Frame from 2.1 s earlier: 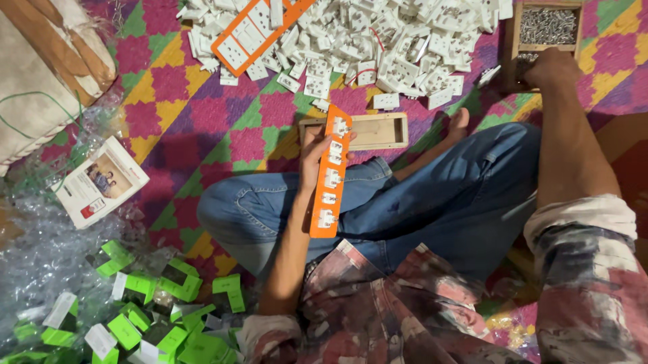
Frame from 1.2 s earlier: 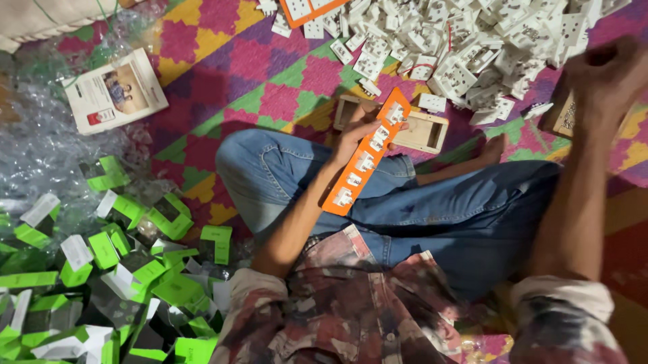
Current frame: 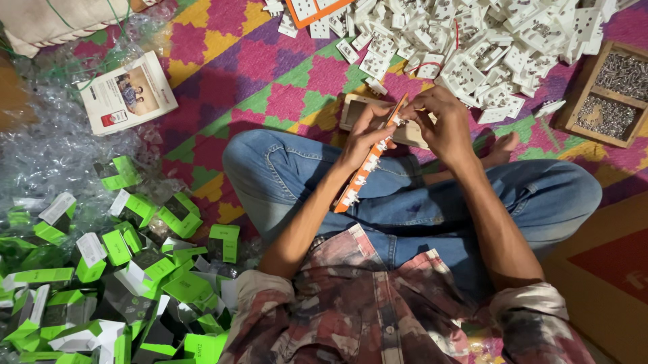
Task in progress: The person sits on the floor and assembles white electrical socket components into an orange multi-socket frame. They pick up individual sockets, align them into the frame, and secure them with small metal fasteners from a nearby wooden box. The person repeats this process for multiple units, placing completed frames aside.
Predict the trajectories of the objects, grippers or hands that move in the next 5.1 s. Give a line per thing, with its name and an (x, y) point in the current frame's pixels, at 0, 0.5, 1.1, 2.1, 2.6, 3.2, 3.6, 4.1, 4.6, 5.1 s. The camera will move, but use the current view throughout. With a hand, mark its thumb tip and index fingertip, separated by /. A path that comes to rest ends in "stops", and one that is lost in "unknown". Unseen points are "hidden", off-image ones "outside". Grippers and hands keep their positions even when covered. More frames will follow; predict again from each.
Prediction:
left hand: (392, 128)/(390, 118) (391, 127)/(389, 117) (389, 122)/(388, 108) (391, 121)/(395, 112) (388, 115)/(393, 104) (388, 116)/(392, 107) (381, 113)/(387, 98) (386, 116)/(388, 106) stops
right hand: (410, 114)/(407, 107) (416, 113)/(414, 104) (399, 114)/(405, 104) (409, 95)/(419, 81) (408, 98)/(407, 85) (405, 97)/(410, 82) (396, 106)/(405, 82) (397, 104)/(405, 92) (399, 102)/(409, 86) (396, 101)/(409, 83)

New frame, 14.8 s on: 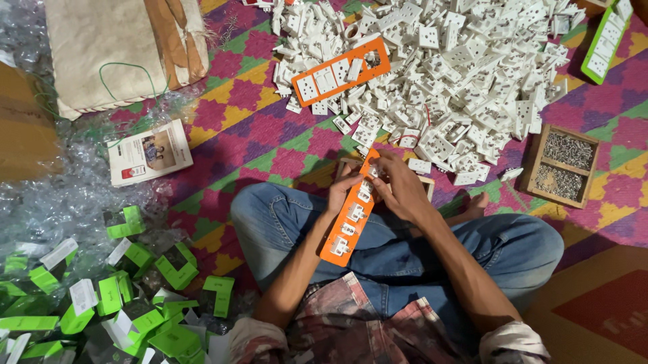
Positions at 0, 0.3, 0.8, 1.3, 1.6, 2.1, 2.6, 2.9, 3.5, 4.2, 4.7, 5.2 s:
orange frame with white sockets: (354, 209) (354, 211) (357, 209) (358, 210) (359, 211) (361, 213) (363, 211) (369, 210) (366, 209) (371, 212) stops
left hand: (359, 175)/(365, 164) (360, 178)/(365, 164) (360, 177)/(365, 163) (360, 177)/(365, 163) (361, 180)/(367, 166) (369, 188)/(372, 174) (376, 198)/(376, 169) (384, 198)/(381, 166) (379, 194)/(375, 166) (383, 197)/(380, 168) (383, 193)/(379, 167) (386, 199)/(385, 171)
right hand: (376, 180)/(377, 162) (377, 179)/(376, 163) (377, 178)/(384, 159) (378, 180)/(380, 162) (376, 180)/(385, 156) (381, 170)/(388, 159) (386, 168)/(394, 158) (389, 166)/(394, 151) (386, 166)/(390, 150) (392, 166)/(398, 157) (393, 164)/(394, 153) (400, 160)/(401, 156)

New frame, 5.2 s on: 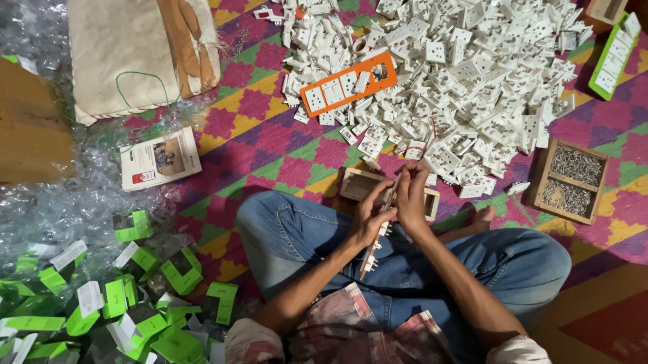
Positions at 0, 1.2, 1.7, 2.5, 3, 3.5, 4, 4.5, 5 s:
orange frame with white sockets: (380, 225) (376, 220) (374, 218) (374, 218) (374, 218) (377, 214) stops
left hand: (392, 212)/(391, 184) (390, 206)/(385, 179) (383, 201)/(379, 176) (383, 201)/(379, 175) (384, 201)/(381, 176) (388, 196)/(384, 169) stops
right hand: (405, 173)/(407, 169) (394, 177)/(398, 174) (390, 180)/(397, 173) (388, 181)/(396, 171) (392, 182)/(397, 169) (396, 177)/(402, 166) (394, 173)/(402, 167) (396, 176)/(402, 167) (400, 171)/(405, 167)

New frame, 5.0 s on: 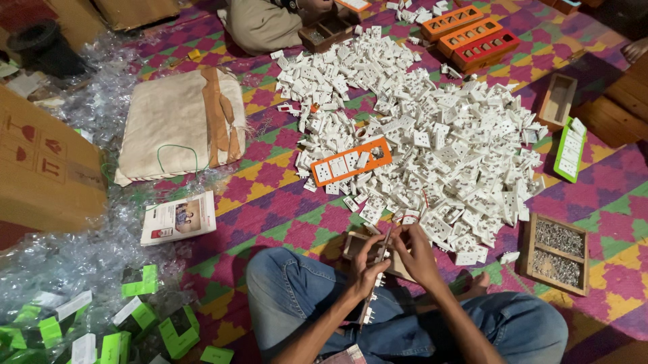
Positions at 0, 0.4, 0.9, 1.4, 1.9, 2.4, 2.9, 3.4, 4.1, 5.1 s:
orange frame with white sockets: (376, 276) (376, 277) (374, 277) (372, 277) (371, 275) (371, 273) (370, 283) (371, 285) (366, 279) (396, 256)
left hand: (386, 263)/(384, 238) (385, 261)/(382, 237) (383, 261)/(380, 237) (382, 261)/(379, 235) (380, 259)/(377, 234) (379, 258)/(377, 235) (378, 271)/(374, 245) (379, 273)/(376, 246) (359, 264)/(368, 246) (356, 250)/(363, 238)
right hand: (394, 237)/(398, 235) (390, 241)/(397, 232) (391, 239)/(395, 236) (387, 242)/(394, 234) (388, 237)/(393, 234) (386, 237)/(392, 233) (386, 245)/(393, 233) (384, 246)/(384, 232) (421, 235)/(400, 233) (404, 261)/(402, 247)

